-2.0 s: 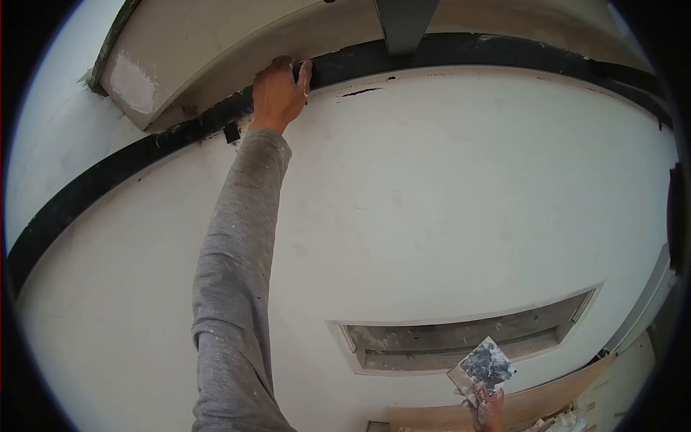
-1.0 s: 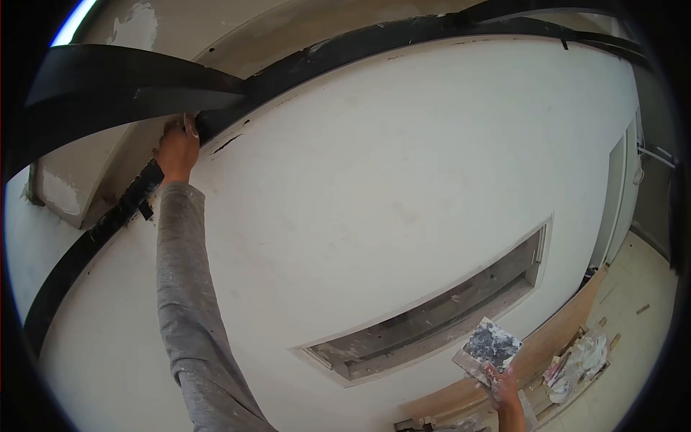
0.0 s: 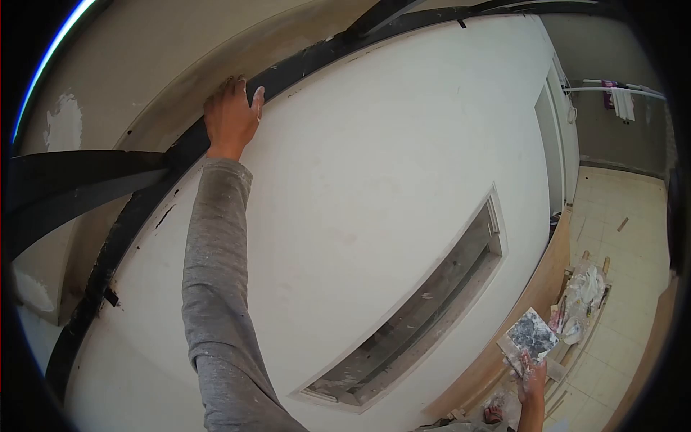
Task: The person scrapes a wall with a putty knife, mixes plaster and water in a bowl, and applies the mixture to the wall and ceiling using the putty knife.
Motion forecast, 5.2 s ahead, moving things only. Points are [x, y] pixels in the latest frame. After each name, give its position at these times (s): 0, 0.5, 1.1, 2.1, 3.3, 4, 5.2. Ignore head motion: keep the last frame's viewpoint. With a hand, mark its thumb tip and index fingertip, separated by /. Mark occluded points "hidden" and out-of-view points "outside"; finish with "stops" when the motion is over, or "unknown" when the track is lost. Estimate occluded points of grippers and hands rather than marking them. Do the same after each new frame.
wide rectangular metal scraper: [528, 340] [570, 352] [532, 390] [540, 400] [556, 324] [565, 319] [566, 327]
left hand: [258, 88]/[242, 77] [270, 82]/[254, 80] [490, 343]/[493, 341] [535, 402]/[536, 401] [555, 323]/[552, 323] [564, 322]/[563, 320] [566, 327]/[565, 327]
right hand: [527, 353]/[533, 347] [567, 366]/[571, 362] [528, 398]/[527, 398] [546, 406]/[538, 407] [560, 335]/[569, 334] [561, 338]/[559, 338] [566, 336]/[566, 336]

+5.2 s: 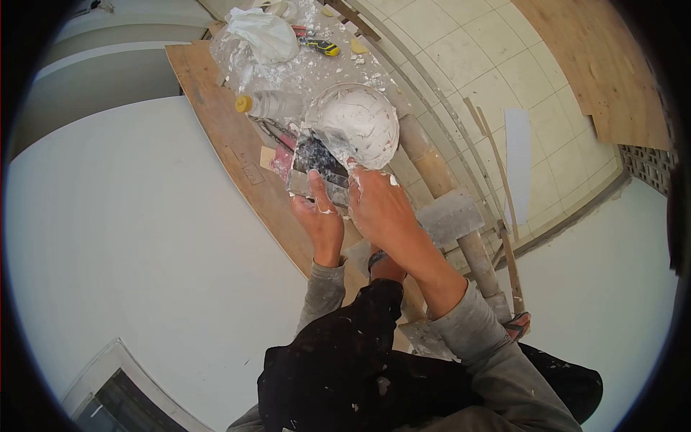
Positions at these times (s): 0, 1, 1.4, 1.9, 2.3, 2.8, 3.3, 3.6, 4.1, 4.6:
wide rectangular metal scraper: [318, 167] [309, 155] [343, 168] [362, 185] [349, 171] [352, 179] [300, 170] [301, 173] [303, 179] [305, 186]
narrow putty knife with green handle: [350, 160] [394, 183] [400, 176] [377, 145] [416, 157] [416, 148] [365, 215] [352, 211] [351, 210] [347, 206]
left hand: [315, 176]/[317, 171] [316, 176]/[315, 160] [348, 196]/[357, 188] [366, 222]/[378, 214] [354, 211]/[360, 203] [325, 201]/[328, 173] [312, 193]/[298, 183] [313, 191]/[289, 183] [322, 192]/[309, 179] [321, 199]/[311, 188]
right hand: [354, 182]/[355, 175] [410, 210]/[406, 208] [417, 210]/[419, 197] [392, 167]/[393, 159] [408, 193]/[413, 176] [411, 185]/[420, 155] [382, 240]/[378, 225] [366, 228]/[367, 226] [363, 224]/[365, 221] [355, 231]/[355, 222]

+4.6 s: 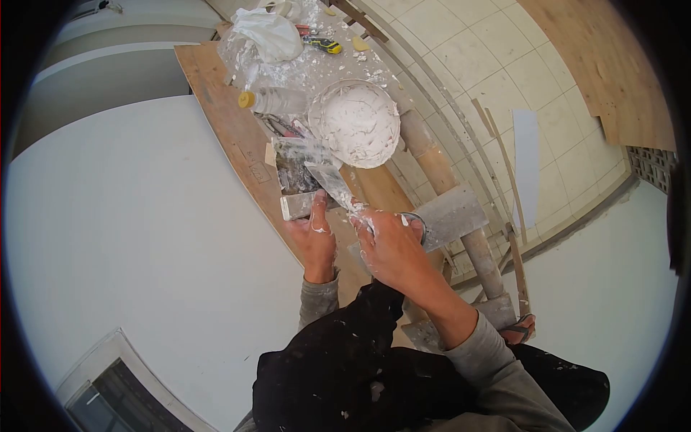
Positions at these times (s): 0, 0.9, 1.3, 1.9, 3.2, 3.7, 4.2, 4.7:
wide rectangular metal scraper: [303, 177] [306, 190] [322, 195] [311, 181] [343, 124] stops
narrow putty knife with green handle: [345, 199] [420, 144] [361, 183] [418, 130] hidden hidden [391, 152] [391, 152]
left hand: [320, 192]/[311, 181] [302, 201]/[291, 190] [325, 201]/[308, 191] [290, 180]/[292, 176] [440, 187]/[433, 186] [442, 160]/[413, 162] [444, 172]/[415, 168] [456, 184]/[419, 171]
right hand: [353, 224]/[354, 215] [428, 171]/[428, 164] [374, 213]/[373, 203] [409, 150]/[423, 135] [606, 296]/[616, 284] [587, 378]/[595, 369] unknown

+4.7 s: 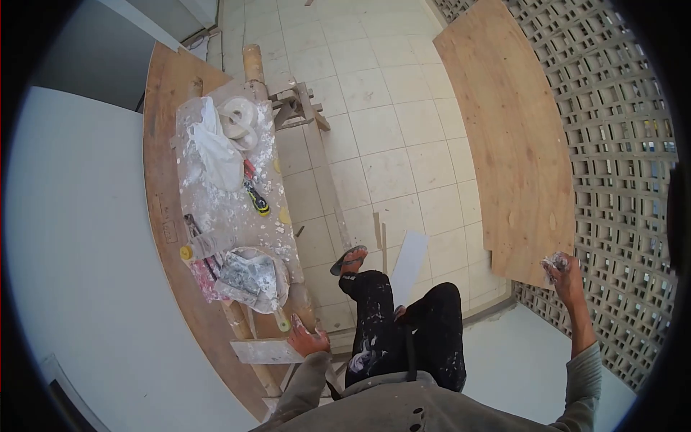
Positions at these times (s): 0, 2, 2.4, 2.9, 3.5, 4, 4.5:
left hand: [319, 331]/[295, 317] [451, 315]/[442, 314] [459, 314]/[450, 313] [467, 301]/[459, 299] [468, 289]/[461, 285] [471, 267]/[464, 264] [463, 251]/[458, 248]
right hand: [546, 264]/[552, 262] [447, 294]/[436, 298] [461, 297]/[452, 305] [467, 282]/[457, 285] [477, 272]/[466, 272] [492, 253]/[483, 251] [474, 218]/[470, 217]

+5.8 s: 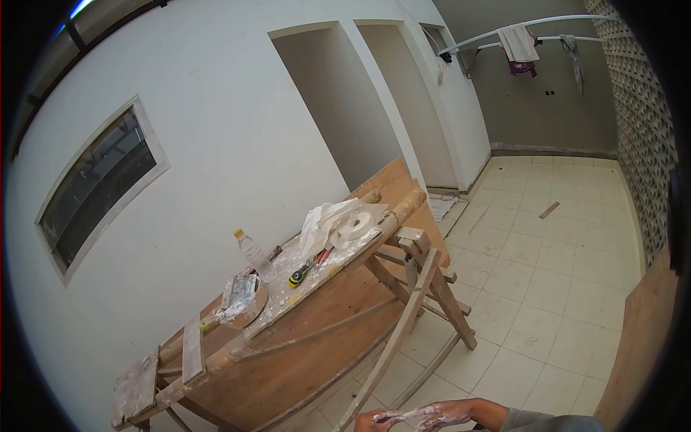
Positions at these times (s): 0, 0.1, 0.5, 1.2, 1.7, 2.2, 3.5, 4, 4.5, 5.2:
left hand: [392, 417]/[393, 413] [399, 416]/[401, 412] [421, 405]/[418, 400] outside outside outside/[410, 431] [484, 388]/[481, 386] unknown
right hand: [423, 424]/[410, 422] [432, 418]/[415, 414] [441, 409]/[428, 402] [421, 395]/[426, 402] [427, 419]/[421, 417] [430, 409]/[427, 410] [481, 397]/[474, 394] unknown

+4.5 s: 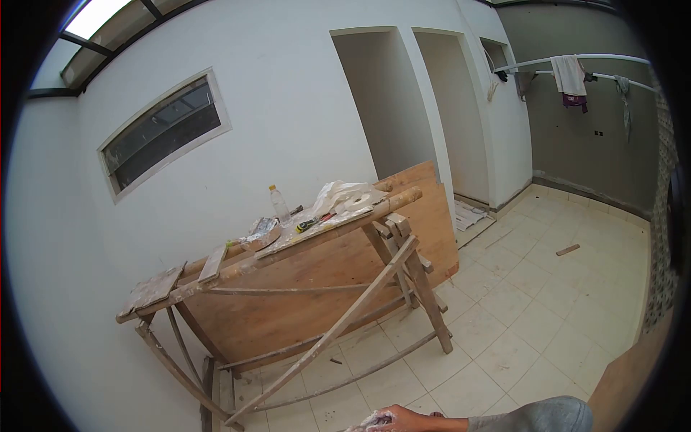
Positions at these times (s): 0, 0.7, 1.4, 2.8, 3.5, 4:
left hand: outside/[362, 430] outside outside [317, 413]/[315, 413] [321, 403]/[324, 401] [332, 398]/[330, 401]
right hand: outside/[371, 426] outside outside [351, 389]/[346, 378] [359, 370]/[352, 370] [352, 374]/[348, 373]

